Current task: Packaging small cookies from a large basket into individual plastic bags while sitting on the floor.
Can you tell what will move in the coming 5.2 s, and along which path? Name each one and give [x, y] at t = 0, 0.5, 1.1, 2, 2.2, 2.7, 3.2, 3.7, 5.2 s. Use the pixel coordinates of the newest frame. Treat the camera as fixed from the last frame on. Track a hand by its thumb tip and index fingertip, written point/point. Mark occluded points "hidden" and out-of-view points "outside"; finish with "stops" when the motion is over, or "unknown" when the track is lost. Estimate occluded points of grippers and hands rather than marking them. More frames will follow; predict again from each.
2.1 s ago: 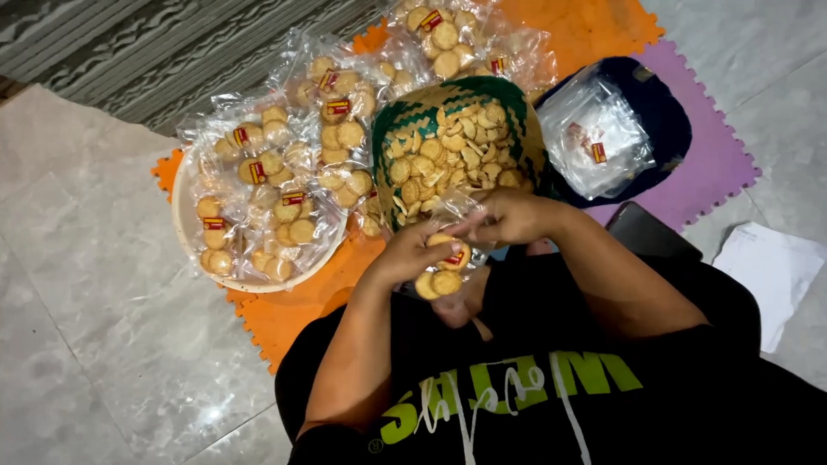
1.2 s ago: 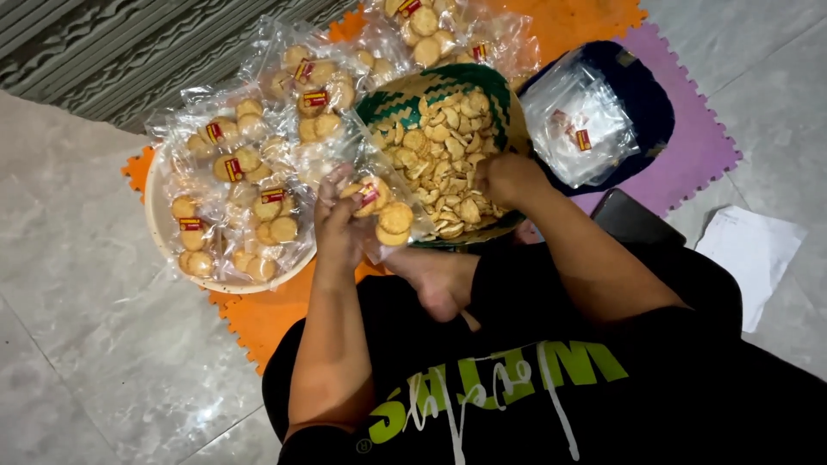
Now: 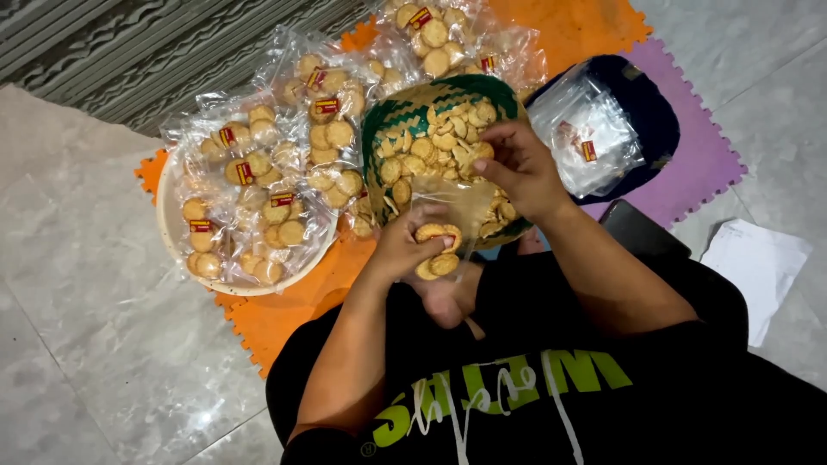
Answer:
clear labeled bag of cookies: [442, 234] [442, 239] [442, 236] [448, 256] [447, 259] [451, 300] [482, 314] [525, 219] [462, 201]
small round cookies: [483, 152] [472, 175] [453, 198] [446, 224] hidden hidden hidden hidden hidden
left hand: [451, 243]/[446, 209] [452, 246]/[448, 216] [450, 243]/[449, 215] [452, 244]/[451, 216] [451, 246]/[450, 218] [461, 268]/[462, 256] [473, 293]/[485, 286] [538, 141]/[526, 134] [445, 155]/[446, 149]
right hand: [475, 168]/[484, 140] [466, 188]/[469, 164] [465, 208]/[465, 197] [467, 226]/[460, 204] [467, 233]/[463, 217] [468, 277]/[464, 258] [504, 254]/[503, 207] [583, 187]/[568, 184] [459, 155]/[455, 166]

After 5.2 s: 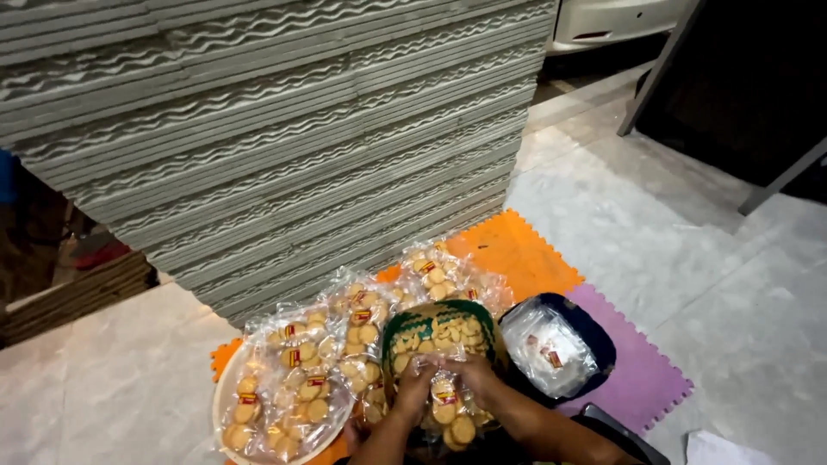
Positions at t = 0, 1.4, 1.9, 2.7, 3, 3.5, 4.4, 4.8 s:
clear labeled bag of cookies: [448, 406] [440, 412] [444, 417] [443, 420] [444, 421] [448, 422] stops
left hand: [434, 364]/[435, 361] [412, 372]/[415, 380] [428, 381]/[424, 382] [424, 381]/[423, 385] [428, 382]/[425, 386] stops
right hand: [444, 364]/[442, 373] [448, 365]/[451, 371] [440, 376]/[443, 372] [448, 378]/[449, 382] stops

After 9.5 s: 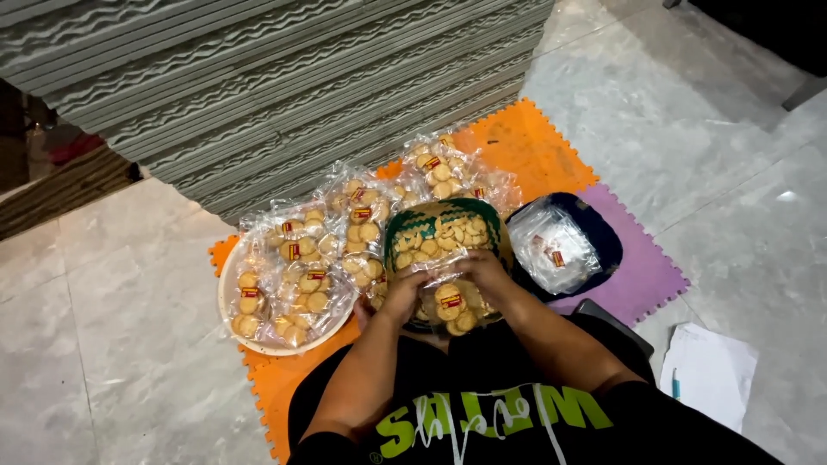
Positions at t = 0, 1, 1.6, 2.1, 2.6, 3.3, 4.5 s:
left hand: [432, 275]/[432, 274] [434, 277]/[430, 275] [425, 272]/[424, 271] [419, 263]/[417, 267] [426, 274]/[423, 273] [431, 273]/[429, 271] [434, 267]/[432, 269]

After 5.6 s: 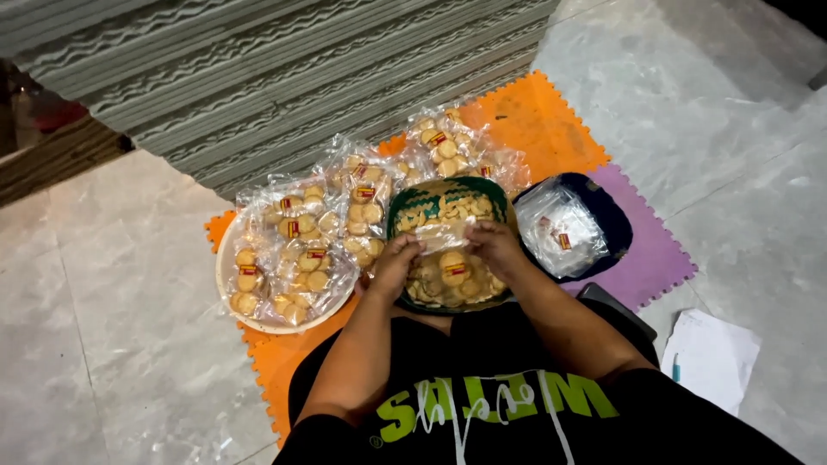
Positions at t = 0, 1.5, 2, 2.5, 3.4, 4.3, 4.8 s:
clear labeled bag of cookies: [454, 267] [331, 231] [326, 229] [311, 228] [297, 233] stops
empty clear labeled plastic bag: hidden hidden hidden hidden [548, 240] [434, 300] [421, 308]
left hand: [425, 242]/[423, 247] [320, 249]/[318, 250] [315, 237]/[315, 241] [307, 248]/[288, 234] [462, 293]/[466, 283] [392, 244]/[428, 241] [405, 260]/[428, 261]

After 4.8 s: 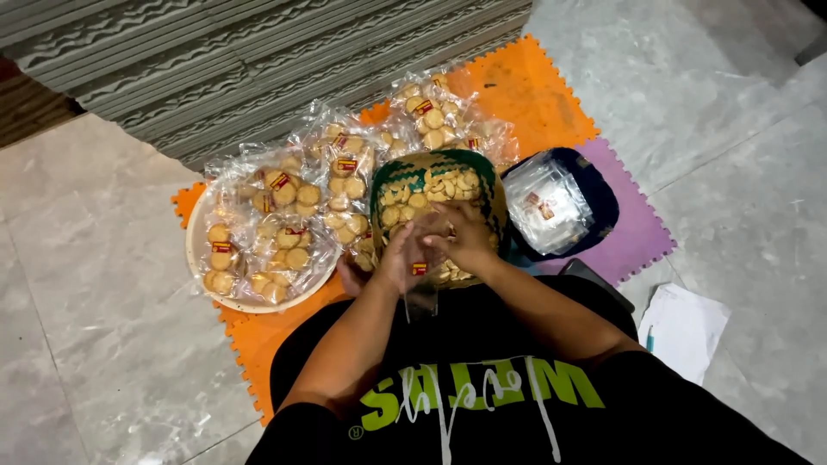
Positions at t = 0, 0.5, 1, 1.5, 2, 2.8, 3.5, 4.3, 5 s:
empty clear labeled plastic bag: [421, 267] [421, 267] [419, 252] [353, 215] [369, 218] [387, 216] [406, 250] [429, 261] [429, 263]
small stack of round cookies: hidden hidden hidden hidden hidden hidden [468, 199] [465, 189] [447, 220]
left hand: [406, 217]/[429, 220] [441, 253]/[447, 230] [427, 235]/[433, 224] [309, 193]/[328, 182] [324, 189]/[351, 173] [346, 187]/[361, 186] [389, 206]/[406, 215] [419, 209]/[443, 203] [419, 215]/[445, 216]
right hand: [426, 239]/[434, 203] [439, 259]/[446, 252] [452, 233]/[451, 229] [435, 228]/[433, 221] [404, 234]/[403, 221] [411, 231]/[405, 216] [474, 192]/[473, 177] [466, 186]/[472, 166] [449, 201]/[451, 194]

